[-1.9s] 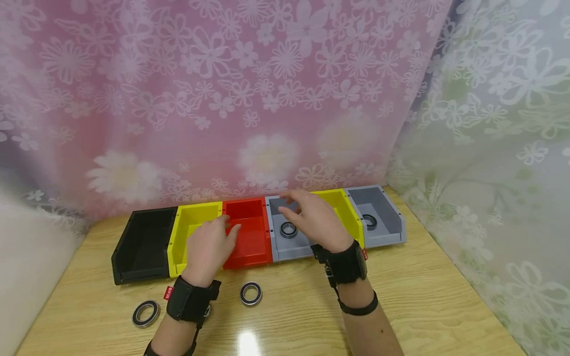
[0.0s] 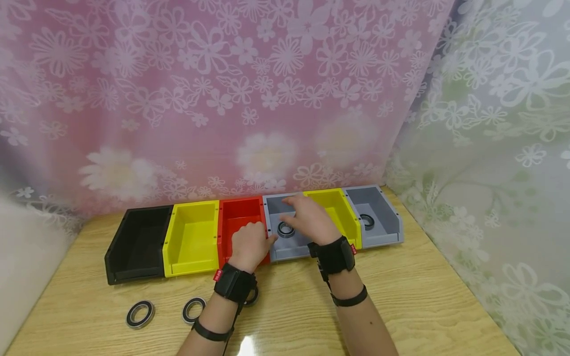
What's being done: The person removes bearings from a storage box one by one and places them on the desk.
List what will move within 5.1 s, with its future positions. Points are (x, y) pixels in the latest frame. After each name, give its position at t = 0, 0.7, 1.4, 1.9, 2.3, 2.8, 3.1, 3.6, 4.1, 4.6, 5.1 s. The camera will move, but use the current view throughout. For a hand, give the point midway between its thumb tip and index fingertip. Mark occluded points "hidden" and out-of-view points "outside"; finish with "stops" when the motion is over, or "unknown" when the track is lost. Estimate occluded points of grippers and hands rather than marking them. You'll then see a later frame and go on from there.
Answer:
right hand: (284, 210) (284, 220) (283, 228) (282, 232) (283, 236) (286, 238) (286, 239) (286, 238) (287, 239) (287, 236) (287, 232)

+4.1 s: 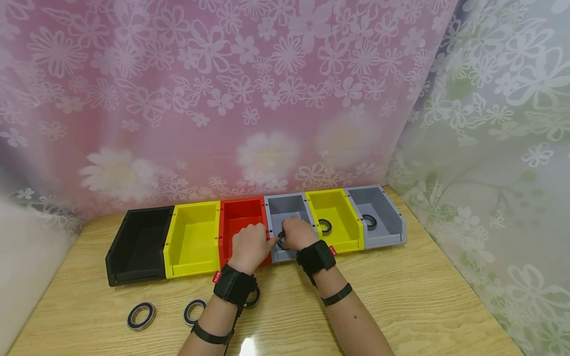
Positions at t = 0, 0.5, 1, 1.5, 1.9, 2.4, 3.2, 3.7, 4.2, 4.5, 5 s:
black and silver ring bearing: (285, 239) (285, 233) (286, 229) (284, 229) (283, 233) (283, 236) (292, 270) (292, 273) (291, 277) (290, 279) (290, 283)
right hand: (289, 240) (289, 236) (289, 232) (286, 233) (285, 235) (283, 239) (295, 273) (295, 276) (295, 279) (293, 281) (293, 284)

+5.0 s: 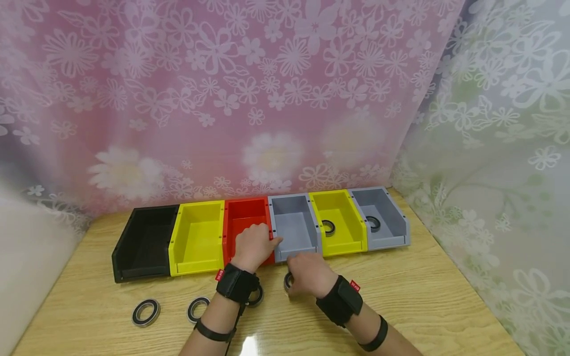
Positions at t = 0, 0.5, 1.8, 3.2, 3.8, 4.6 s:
left hand: (278, 244) (278, 243) (279, 244) (279, 244) (279, 241) (308, 230)
right hand: (296, 284) (295, 286) (295, 266) (316, 215) (342, 206) (343, 207)

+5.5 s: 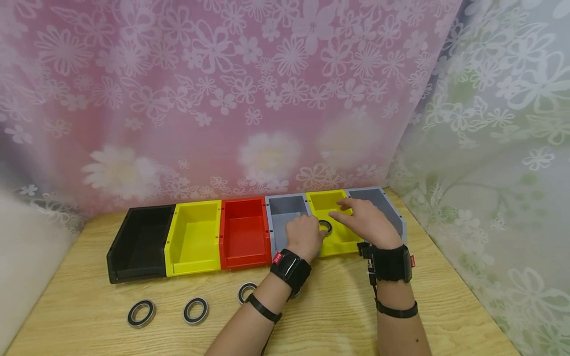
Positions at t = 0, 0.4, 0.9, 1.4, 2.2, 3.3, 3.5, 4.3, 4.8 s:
right hand: (337, 209) (330, 208) (325, 215) (326, 220) (325, 224) (328, 234) stops

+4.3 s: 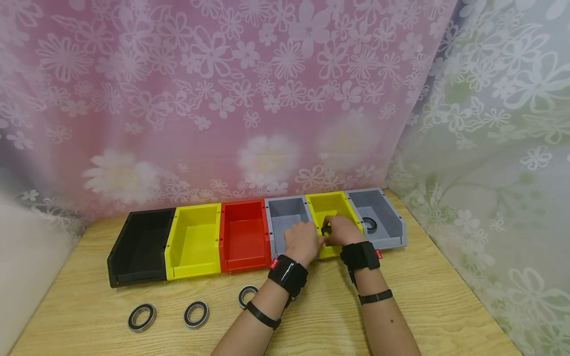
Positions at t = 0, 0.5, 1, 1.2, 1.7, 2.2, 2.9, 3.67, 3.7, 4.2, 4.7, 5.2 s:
black and silver ring bearing: (329, 230) (329, 230) (331, 227) (333, 226) (337, 223) (344, 227) (340, 271) (336, 284) stops
right hand: (328, 235) (329, 232) (332, 228) (333, 227) (337, 224) (343, 229) (341, 273) (338, 288) (338, 288) (336, 289) (336, 287) (334, 265)

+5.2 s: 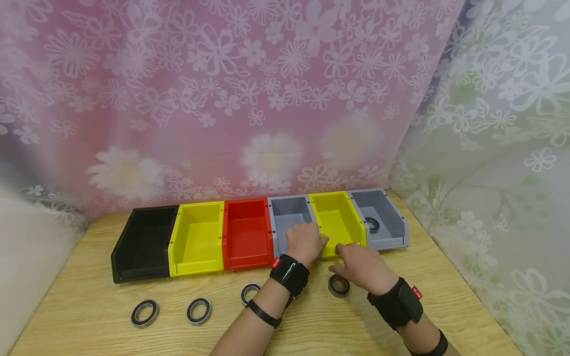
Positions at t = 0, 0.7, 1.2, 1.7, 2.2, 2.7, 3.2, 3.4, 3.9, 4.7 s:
left hand: (325, 240) (323, 239) (324, 239) (326, 242) (326, 241) (339, 230) (361, 230) (364, 231) (370, 234) (370, 236)
right hand: (336, 264) (326, 225) (323, 222) (335, 214) (363, 205) (371, 205) stops

